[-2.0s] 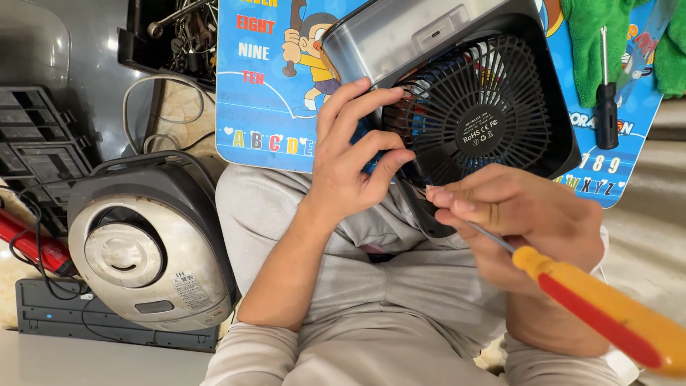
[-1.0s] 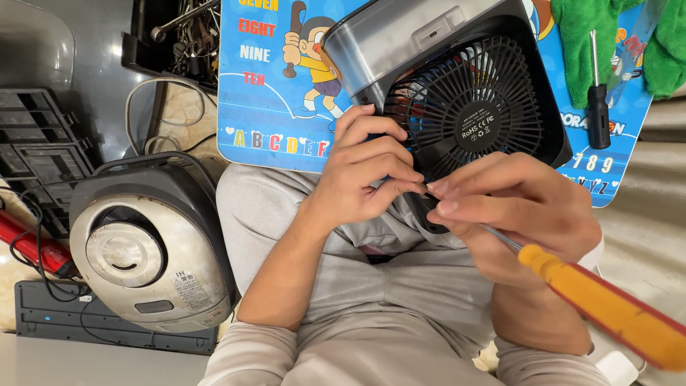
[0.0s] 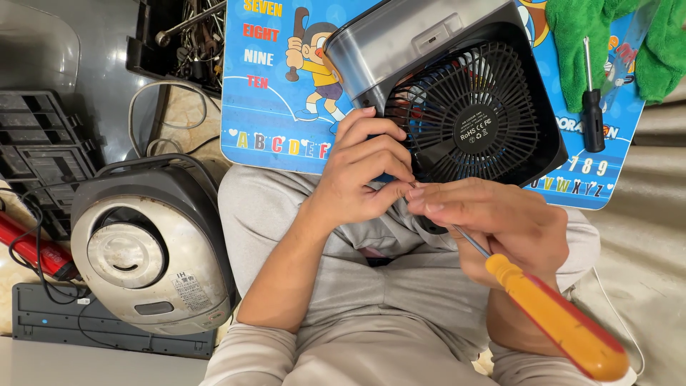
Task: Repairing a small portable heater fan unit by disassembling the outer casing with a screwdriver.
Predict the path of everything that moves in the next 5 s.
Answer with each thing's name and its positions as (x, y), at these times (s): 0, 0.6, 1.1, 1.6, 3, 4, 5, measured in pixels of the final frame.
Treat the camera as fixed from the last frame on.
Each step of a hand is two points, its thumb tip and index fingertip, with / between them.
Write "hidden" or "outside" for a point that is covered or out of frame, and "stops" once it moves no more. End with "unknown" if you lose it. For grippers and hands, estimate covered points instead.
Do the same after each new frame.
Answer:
yellow and red long screwdriver: (506, 272) (526, 246) (495, 252) (497, 261) (454, 252) (532, 247) (435, 219)
right hand: (433, 227)/(433, 217) (431, 200)/(444, 197) (414, 205)/(423, 202) (415, 213)/(438, 208) (410, 209)/(410, 206) (507, 304)/(568, 244) (569, 336)/(469, 320)

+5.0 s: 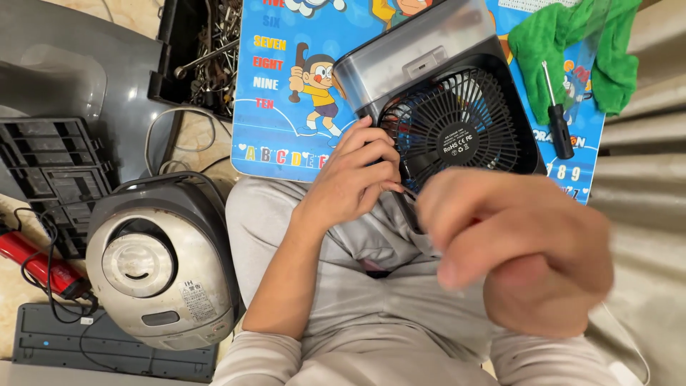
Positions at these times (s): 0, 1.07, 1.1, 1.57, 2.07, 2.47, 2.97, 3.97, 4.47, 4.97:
black and silver portable fan: (439, 112) (440, 115) (440, 114) (437, 101) (439, 113) (438, 109) (425, 112) (428, 106) stops
yellow and red long screwdriver: (413, 194) (423, 213) (426, 215) (419, 220) (412, 225) (404, 221) (567, 283) (481, 251) (488, 241) (511, 254)
left hand: (400, 187)/(392, 185) (399, 191)/(393, 189) (399, 191)/(393, 190) (400, 190)/(392, 186) (397, 193)/(389, 190) (397, 190)/(390, 188) (403, 178)/(393, 170) (429, 221)/(421, 190) (429, 221)/(420, 191) (432, 217)/(432, 198)
right hand: (513, 267)/(447, 281) (538, 279)/(500, 289) (562, 299)/(503, 302) (516, 267)/(532, 261) (512, 309)/(526, 284) (513, 282)/(501, 280) (640, 355)/outside (622, 333)/(593, 335) (560, 290)/(591, 308) (644, 329)/(631, 332)

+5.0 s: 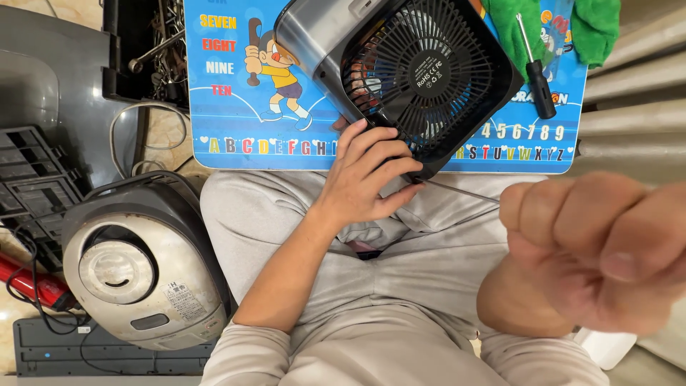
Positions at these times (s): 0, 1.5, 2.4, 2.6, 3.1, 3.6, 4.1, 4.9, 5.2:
black and silver portable fan: (401, 62) (400, 64) (398, 66) (398, 65) (404, 66) (404, 66) (411, 51) (405, 56) (405, 56)
yellow and red long screwdriver: (495, 200) (530, 216) (534, 217) (534, 213) (539, 212) hidden hidden (591, 240) (609, 226)
left hand: (419, 184)/(416, 163) (420, 186)/(414, 167) (407, 187)/(415, 162) (407, 187)/(415, 162) (447, 213)/(444, 167) (585, 241)/(672, 226) (619, 242)/(645, 250) (617, 273)/(622, 263) (617, 262)/(633, 263)
right hand: (636, 254)/(623, 260) (562, 257)/(632, 246) (573, 244)/(637, 234) (589, 253)/(647, 241) (581, 244)/(644, 228) (577, 140)/(599, 107) (510, 80)/(502, 66) (503, 82)/(496, 67) (502, 81)/(495, 67)

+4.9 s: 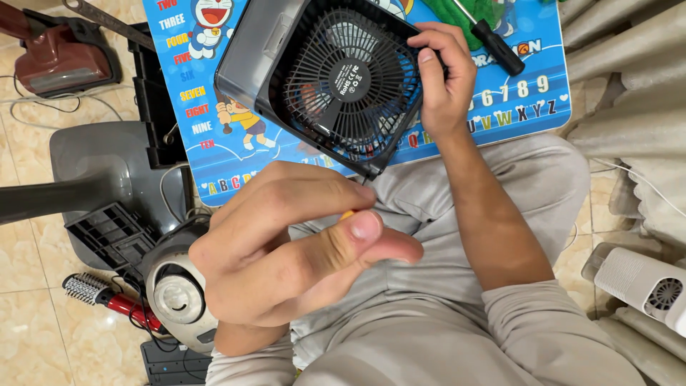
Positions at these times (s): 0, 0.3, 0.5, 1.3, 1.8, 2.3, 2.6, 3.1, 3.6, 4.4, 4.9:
yellow and red long screwdriver: (347, 216) (359, 199) (367, 188) (363, 190) (351, 187) (365, 186) (350, 189) (351, 181) (352, 192) (346, 209) (366, 170)
left hand: (417, 240)/(366, 232) (399, 231)/(374, 231) (398, 244)/(361, 220) (390, 231)/(350, 225) (394, 204)/(354, 208) (399, 211)/(371, 210) (396, 202)/(346, 204) (375, 190)/(346, 211) (379, 201)/(344, 217) (365, 217)/(333, 229) (381, 175)/(362, 188)

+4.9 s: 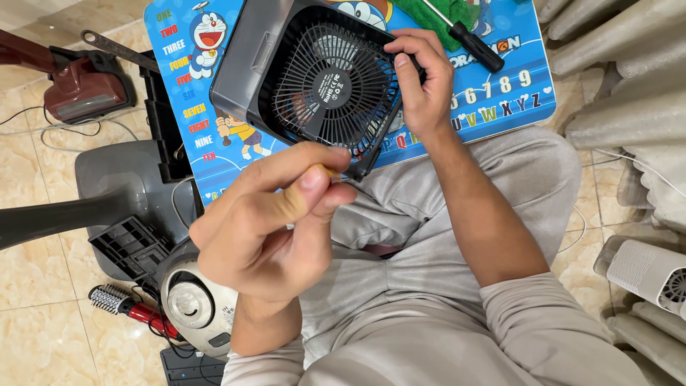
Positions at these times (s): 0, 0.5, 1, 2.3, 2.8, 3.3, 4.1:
yellow and red long screwdriver: (327, 174) (330, 171) (327, 176) (319, 193) (324, 190) (330, 186) (314, 185)
left hand: (344, 177)/(322, 190) (350, 178)/(322, 186) (349, 183)/(322, 197) (339, 197)/(308, 211) (368, 173)/(351, 180) (350, 187)/(317, 194) (327, 197)/(286, 205)

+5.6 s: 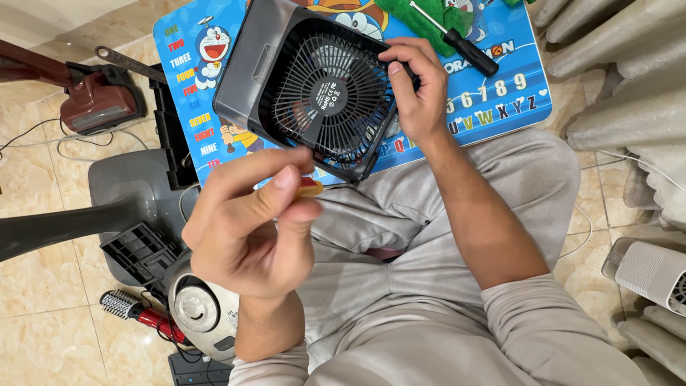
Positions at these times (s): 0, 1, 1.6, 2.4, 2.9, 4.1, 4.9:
black and silver portable fan: (314, 86) (313, 84) (313, 84) (313, 84) (313, 85) (312, 85) (208, 115)
yellow and red long screwdriver: (311, 188) (315, 199) (298, 210) (310, 234) (307, 240) (283, 270) (359, 188)
left hand: (320, 194)/(296, 182) (329, 202)/(295, 211) (310, 223)/(257, 231) (329, 265)/(287, 265) (315, 266)/(280, 278) (282, 325)/(221, 332) (374, 199)/(368, 213)
right hand: (391, 66)/(380, 59) (391, 65)/(382, 58) (391, 64)/(381, 57) (389, 65)/(380, 58) (389, 65)/(379, 58) (390, 64)/(381, 58) (352, 140)/(347, 124)

